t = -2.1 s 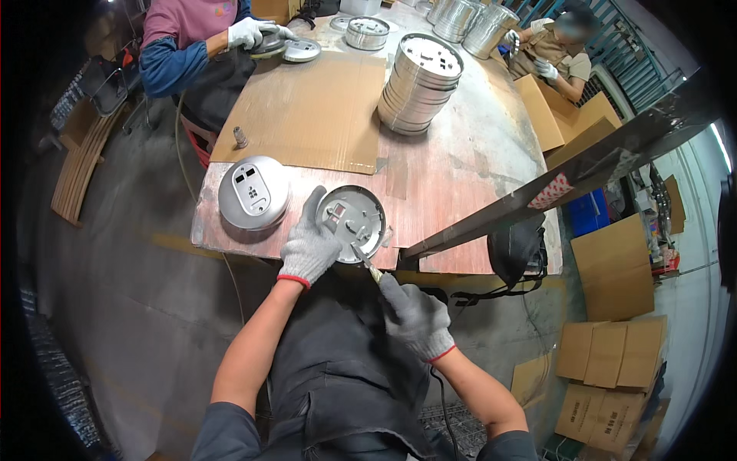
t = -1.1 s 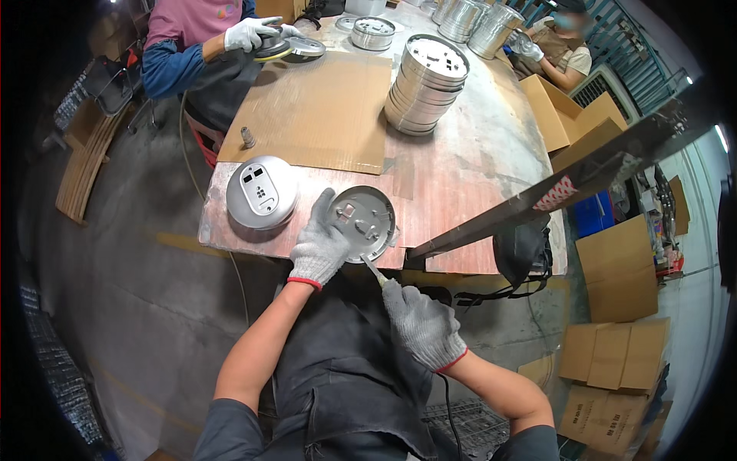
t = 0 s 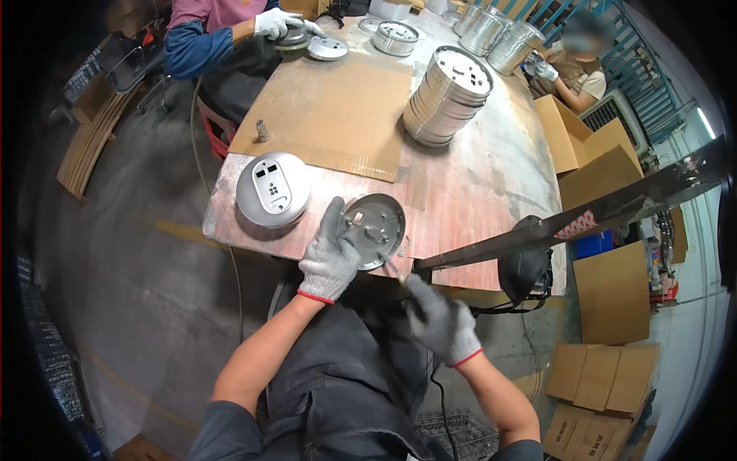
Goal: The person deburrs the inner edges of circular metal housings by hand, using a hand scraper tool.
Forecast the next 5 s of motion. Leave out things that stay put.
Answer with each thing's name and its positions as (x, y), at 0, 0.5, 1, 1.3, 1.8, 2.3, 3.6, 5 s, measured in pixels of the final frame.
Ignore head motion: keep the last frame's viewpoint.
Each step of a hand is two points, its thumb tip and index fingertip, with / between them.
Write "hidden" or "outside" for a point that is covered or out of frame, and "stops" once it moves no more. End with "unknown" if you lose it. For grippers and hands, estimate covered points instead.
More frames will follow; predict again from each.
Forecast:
hand scraper tool: (394, 270) (395, 269) (390, 272) (400, 274) (397, 276) (405, 270) (405, 269) (413, 271)
round metal housing: (372, 232) (385, 240) (371, 230) (372, 238) (378, 232) (388, 235) (385, 231) (387, 229)
left hand: (339, 240)/(337, 201) (348, 249)/(352, 209) (344, 236)/(336, 199) (348, 233)/(350, 195) (357, 243)/(356, 215) (358, 244)/(360, 215) (360, 238)/(354, 217) (359, 236)/(362, 229)
right hand: (413, 303)/(414, 283) (421, 292)/(409, 269) (417, 311)/(412, 294) (416, 303)/(420, 279) (411, 307)/(411, 282) (422, 305)/(417, 275) (428, 290)/(422, 273) (425, 299)/(426, 275)

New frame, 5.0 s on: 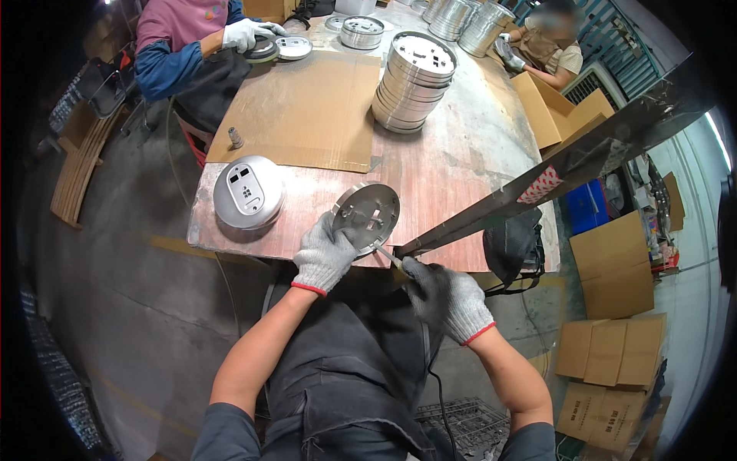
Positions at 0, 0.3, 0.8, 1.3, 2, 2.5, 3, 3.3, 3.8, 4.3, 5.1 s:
left hand: (337, 230)/(340, 223) (343, 231)/(343, 223) (340, 223)/(329, 224) (339, 225)/(334, 223) (343, 225)/(332, 224) (345, 223)/(334, 203) (342, 227)/(337, 222) (345, 229)/(342, 221) (341, 219)/(332, 214) (340, 220)/(332, 208) (342, 214)/(331, 210)

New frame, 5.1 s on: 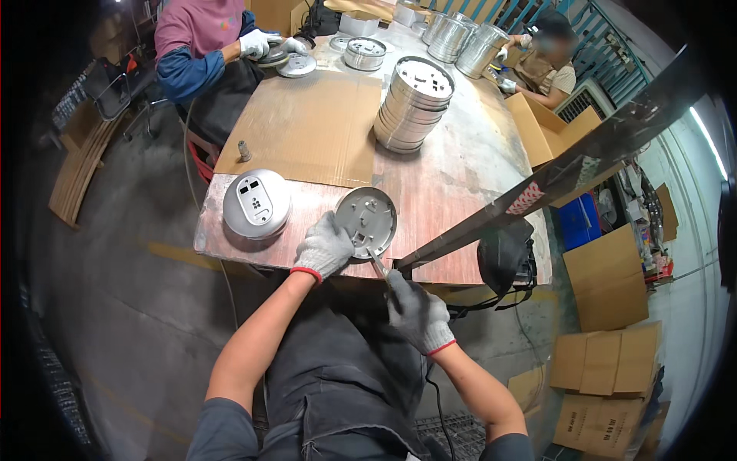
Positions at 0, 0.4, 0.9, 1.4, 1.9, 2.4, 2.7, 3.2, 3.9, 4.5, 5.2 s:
hand scraper tool: (380, 266) (384, 275) (392, 266) (384, 266) (387, 262) (379, 265) (384, 264) (384, 264) (377, 278) (363, 278) (355, 277)
round metal housing: (365, 222) (351, 237) (364, 227) (364, 226) (360, 206) (385, 174) stops
round metal housing: (256, 202) (256, 202) (256, 202) (256, 202) (256, 202) (256, 202) (268, 196) (289, 186) (346, 229) (344, 235) (341, 232)
left hand: (343, 228)/(332, 224) (342, 243)/(332, 213) (334, 239)/(335, 230) (339, 235)/(331, 221) (345, 205)/(335, 192) (361, 187)/(352, 180) (302, 215)/(280, 163) (302, 219)/(279, 156) (325, 236)/(314, 216) (318, 247)/(318, 226) (320, 247)/(314, 237)
right hand: (393, 298)/(396, 282) (397, 300)/(401, 278) (405, 289)/(410, 277) (403, 294)/(406, 283) (392, 294)/(398, 272) (385, 286)/(390, 270) (388, 285)/(393, 267) (385, 286)/(391, 266) (391, 303)/(394, 281) (375, 300)/(376, 284) (370, 306)/(371, 292)

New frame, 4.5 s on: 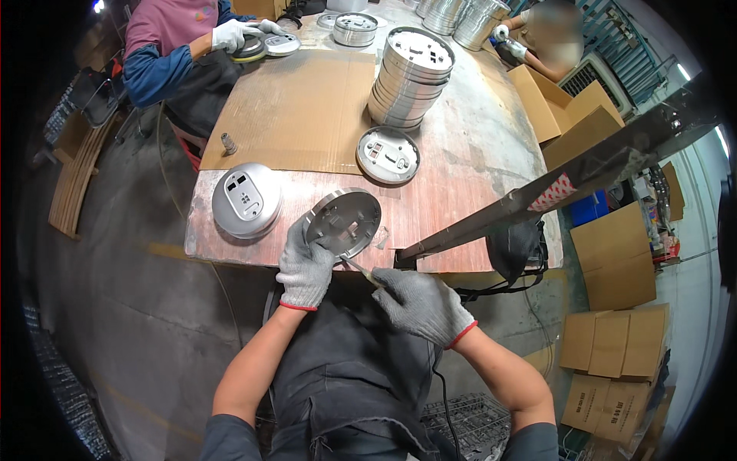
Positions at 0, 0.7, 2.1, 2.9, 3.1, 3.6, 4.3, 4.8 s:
hand scraper tool: (365, 272) (358, 270) (376, 269) (378, 272) (374, 272) (372, 270) (387, 263) (382, 266)
left hand: (317, 240)/(315, 217) (319, 239)/(312, 228) (322, 242)/(332, 225) (323, 238)/(329, 235) (323, 237)/(330, 235) (330, 233)/(323, 230) (325, 236)/(328, 218) (321, 239)/(324, 219)
right hand: (380, 295)/(380, 278) (375, 301)/(375, 286) (396, 293)/(397, 280) (393, 293)/(396, 279) (395, 290)/(398, 281) (388, 302)/(388, 279) (406, 289)/(405, 264) (403, 288)/(403, 272)

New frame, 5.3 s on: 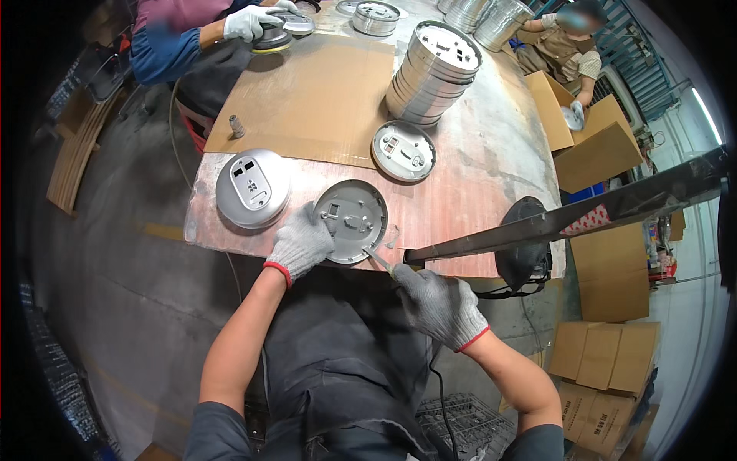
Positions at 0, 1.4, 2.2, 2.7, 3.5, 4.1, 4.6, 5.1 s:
hand scraper tool: (383, 264) (403, 254) (395, 257) (397, 254) (395, 257) (391, 265) (386, 263) (383, 268)
round metal housing: (350, 221) (376, 218) (363, 214) (371, 220) (368, 212) (379, 229) (361, 220) (356, 227)
left hand: (323, 223)/(314, 218) (352, 223)/(352, 202) (337, 219)/(330, 208) (340, 226)/(338, 211) (338, 217)/(329, 205) (344, 238)/(349, 218) (336, 223)/(329, 211) (337, 230)/(324, 207)
right hand: (407, 292)/(402, 276) (423, 279)/(422, 264) (416, 292)/(412, 263) (422, 286)/(416, 264) (411, 290)/(410, 266) (416, 297)/(411, 273) (406, 291)/(409, 282) (394, 297)/(398, 274)

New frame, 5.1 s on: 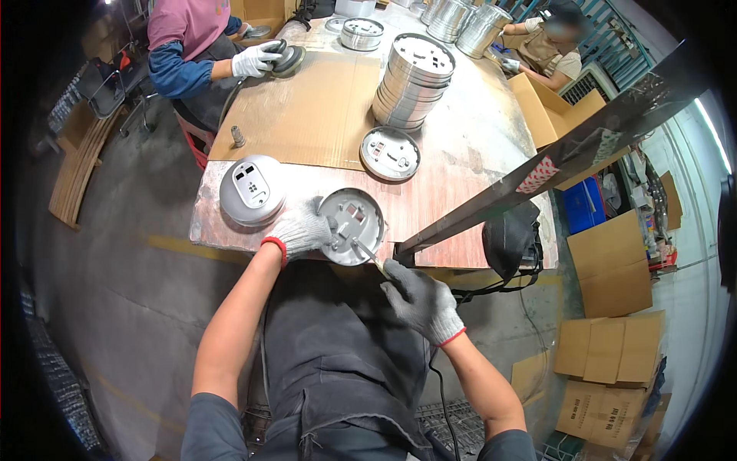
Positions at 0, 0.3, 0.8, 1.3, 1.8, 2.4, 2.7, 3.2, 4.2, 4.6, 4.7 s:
hand scraper tool: (375, 260) (390, 256) (389, 255) (380, 247) (390, 248) (384, 245) (384, 245) (381, 253) (384, 286) stops
round metal housing: (350, 226) (347, 218) (363, 213) (361, 209) (362, 209) (363, 210) (363, 207) (384, 144) (396, 152) stops
left hand: (332, 229)/(320, 209) (342, 216)/(333, 195) (337, 220)/(336, 202) (340, 215)/(332, 204) (336, 213)/(331, 205) (340, 214)/(332, 206) (344, 213)/(331, 202) (364, 132)/(351, 128) (361, 155)/(345, 130) (291, 200)/(268, 149) (287, 195)/(264, 143)
right hand: (387, 287)/(390, 266) (405, 283)/(409, 262) (406, 282)/(406, 261) (404, 269)/(402, 261) (404, 273)/(406, 252) (404, 265)/(406, 259) (396, 275)/(400, 255) (392, 279)/(395, 259) (394, 311)/(395, 288) stops

